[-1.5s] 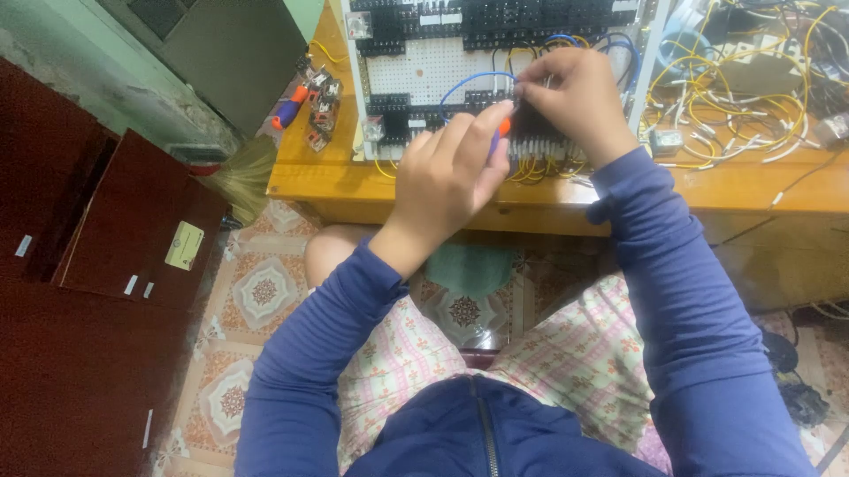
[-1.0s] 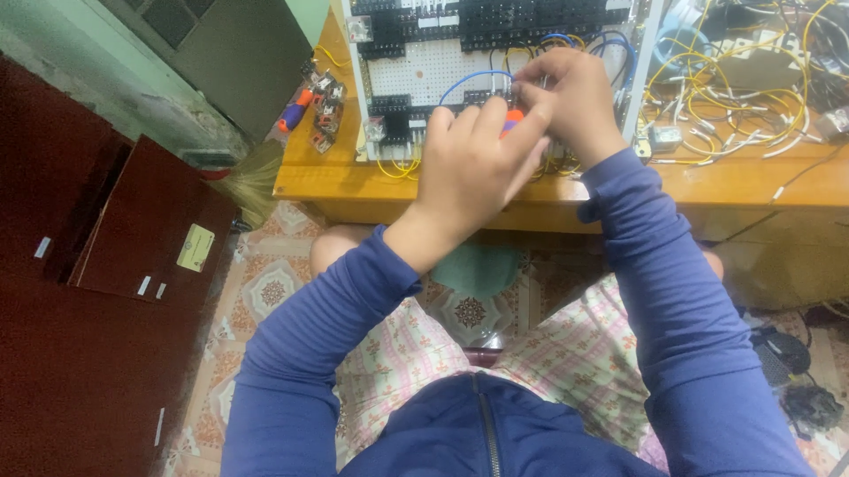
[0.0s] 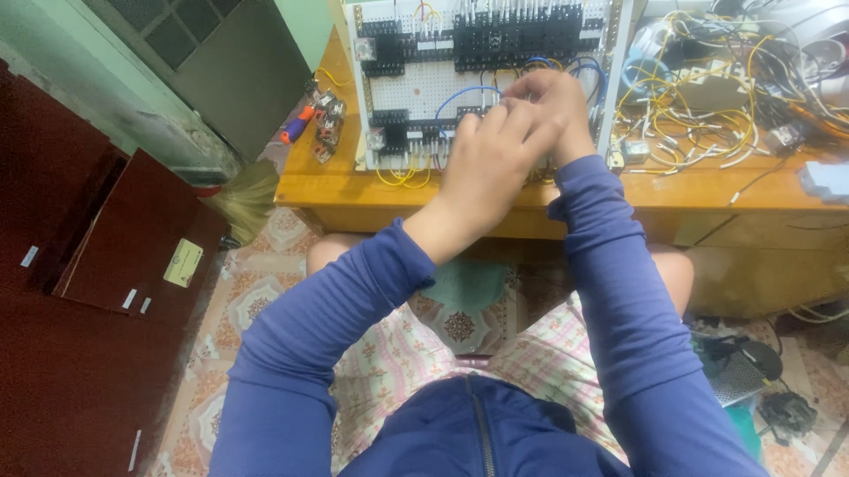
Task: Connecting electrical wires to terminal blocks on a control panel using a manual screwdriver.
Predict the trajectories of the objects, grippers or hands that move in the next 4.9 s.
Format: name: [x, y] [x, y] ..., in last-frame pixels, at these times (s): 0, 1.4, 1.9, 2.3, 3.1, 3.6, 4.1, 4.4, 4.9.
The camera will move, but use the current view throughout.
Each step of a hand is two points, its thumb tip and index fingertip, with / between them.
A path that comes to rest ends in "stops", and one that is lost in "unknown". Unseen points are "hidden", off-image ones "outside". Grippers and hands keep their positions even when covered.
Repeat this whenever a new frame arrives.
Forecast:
orange and purple screwdriver: hidden hidden hidden hidden [385, 308] [397, 312] [412, 173] [454, 123] [470, 111]
blue jumper wire: [464, 90] [462, 85] [463, 87] [462, 87] [463, 86] [490, 45] [498, 60] stops
left hand: [521, 141]/[559, 119] [533, 150]/[526, 120] [505, 138]/[529, 120] [507, 137]/[532, 134] [377, 305]/[368, 296] [396, 310]/[390, 302] [415, 180]/[400, 155] [459, 134]/[454, 108] [489, 132]/[469, 133]
right hand: [508, 102]/[507, 103] [519, 106]/[506, 96] [511, 103]/[503, 95] [508, 102]/[505, 97] [446, 139]/[457, 130] [478, 83]/[480, 77] [489, 91]/[486, 90] [488, 95]/[483, 93] [475, 95]/[475, 90]

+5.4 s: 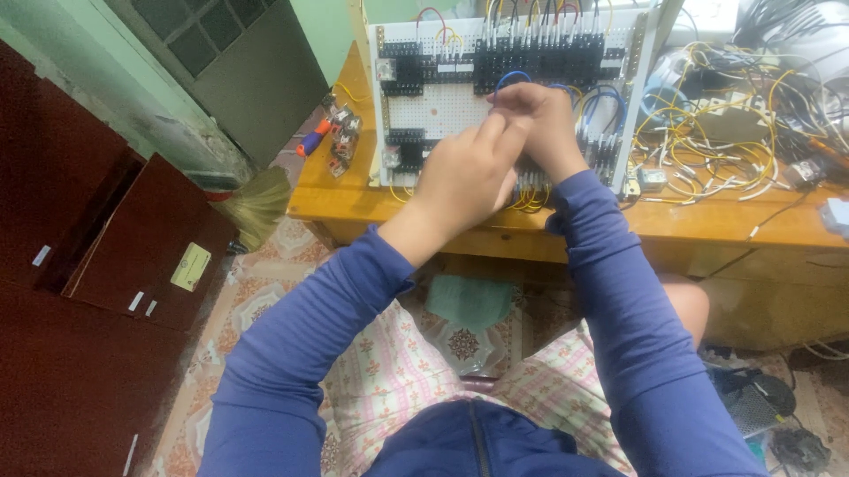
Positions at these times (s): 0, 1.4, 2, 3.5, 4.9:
left hand: [508, 169]/[519, 125] [495, 139]/[488, 99] [500, 157]/[519, 127] [489, 153]/[527, 116] outside

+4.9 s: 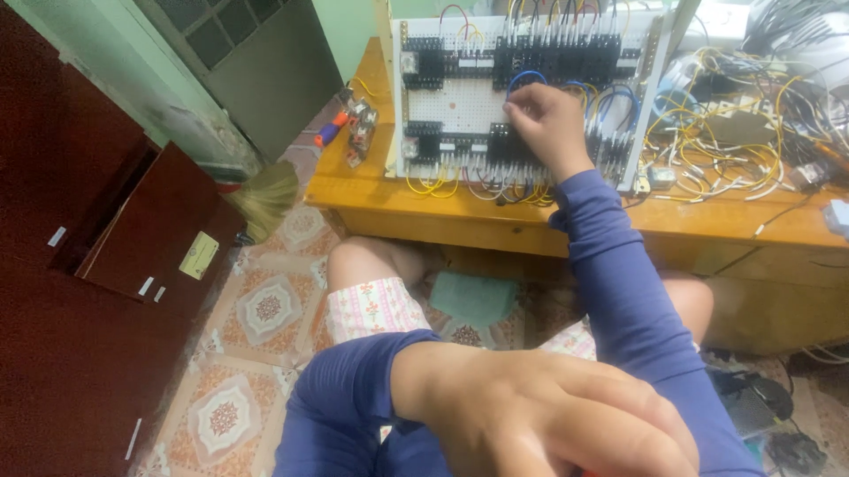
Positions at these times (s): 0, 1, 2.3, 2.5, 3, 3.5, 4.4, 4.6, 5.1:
orange and purple screwdriver: hidden [646, 466] [470, 359] [453, 352] [449, 347] [465, 253] [490, 113] stops
short yellow jumper wire: hidden hidden [551, 101] [524, 94] [524, 95] [521, 97] stops
left hand: outside outside [466, 330]/[476, 298] [446, 326]/[453, 296] [442, 321]/[451, 294] [499, 121]/[498, 99] [499, 110]/[498, 124] stops
right hand: [509, 106]/[508, 106] [685, 167]/[691, 166] [557, 120]/[557, 111] [530, 118]/[536, 109] stops

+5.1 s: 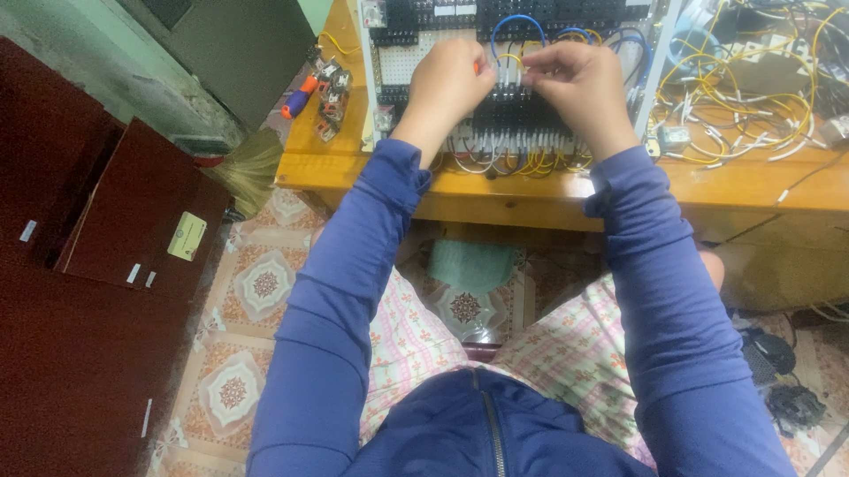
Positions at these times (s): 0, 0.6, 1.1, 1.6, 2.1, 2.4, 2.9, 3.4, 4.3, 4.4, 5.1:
orange and purple screwdriver: [478, 68] hidden hidden [448, 84] [461, 91] [465, 96] [485, 91] [503, 87] [508, 105] [510, 103] hidden
left hand: [485, 68]/[476, 85] [475, 64]/[487, 51] [450, 74]/[445, 17] [464, 86]/[451, 58] [473, 96]/[465, 66] [477, 101]/[470, 67] [481, 127]/[510, 73] [506, 90]/[498, 43] [506, 111]/[500, 98] [505, 110]/[501, 100] [504, 129]/[510, 108]
right hand: [522, 79]/[524, 64] [520, 77]/[522, 65] [524, 78]/[523, 70] [524, 76]/[506, 51] [522, 74]/[505, 52] [519, 74]/[505, 52] [516, 71]/[507, 51] [521, 71]/[510, 51] [516, 76]/[511, 51] [516, 76]/[515, 65] [514, 72]/[516, 69]

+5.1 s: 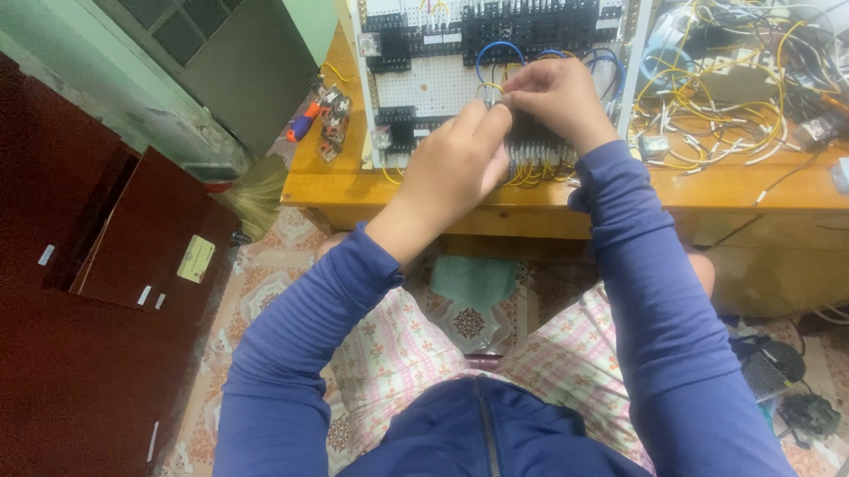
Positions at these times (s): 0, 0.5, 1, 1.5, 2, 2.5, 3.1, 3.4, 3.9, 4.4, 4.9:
orange and purple screwdriver: hidden hidden [498, 133] [506, 140] [502, 136] [497, 133] [502, 135] [502, 135] [502, 134] [503, 129] [503, 163]
left hand: [494, 148]/[498, 129] [520, 146]/[536, 126] [527, 152]/[511, 128] [517, 159]/[527, 128] [532, 150]/[517, 110] [533, 149]/[509, 127] [531, 163]/[515, 129] [520, 150]/[525, 109] [532, 159]/[514, 131] [522, 153]/[522, 105] [519, 160]/[506, 133]
right hand: [503, 97]/[505, 94] [502, 106]/[503, 98] [511, 94]/[508, 92] [509, 104]/[512, 100] [519, 97]/[517, 100] [532, 93]/[518, 98] [512, 102]/[507, 101] [511, 96]/[510, 91] [511, 95]/[508, 92] [521, 105]/[505, 98] [513, 96]/[508, 97]

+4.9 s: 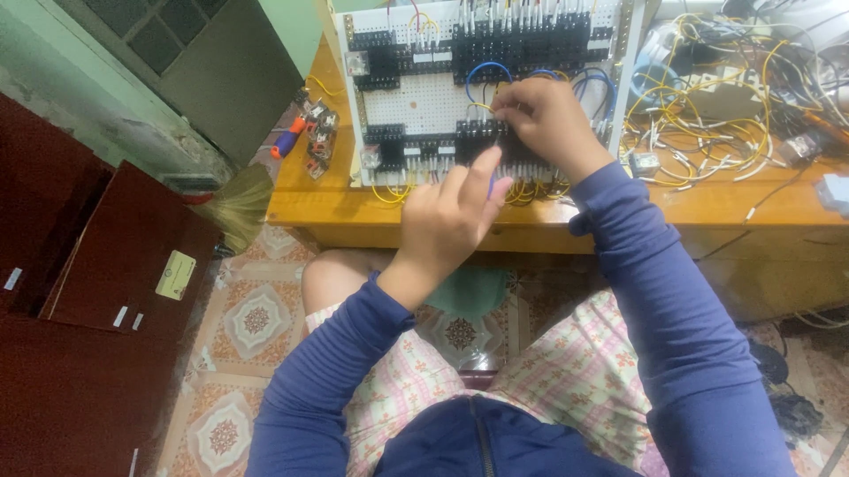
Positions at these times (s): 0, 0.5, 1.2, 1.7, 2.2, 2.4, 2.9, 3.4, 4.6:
orange and purple screwdriver: [494, 183] [493, 169] [491, 147] [491, 147] [491, 147] hidden hidden hidden hidden
left hand: [509, 179]/[496, 152] [503, 182]/[501, 142] [502, 171]/[524, 118] [513, 153]/[504, 124] [498, 157]/[515, 129] [510, 164]/[542, 146] [497, 149]/[529, 115] [509, 152]/[551, 121] [488, 156]/[539, 113]
right hand: [501, 111]/[496, 111] [503, 112]/[500, 115] [503, 118]/[500, 108] [500, 122]/[502, 104] [502, 118]/[505, 99] [495, 115]/[507, 96] [500, 117]/[504, 93] [493, 113]/[503, 91] [500, 109]/[497, 107]

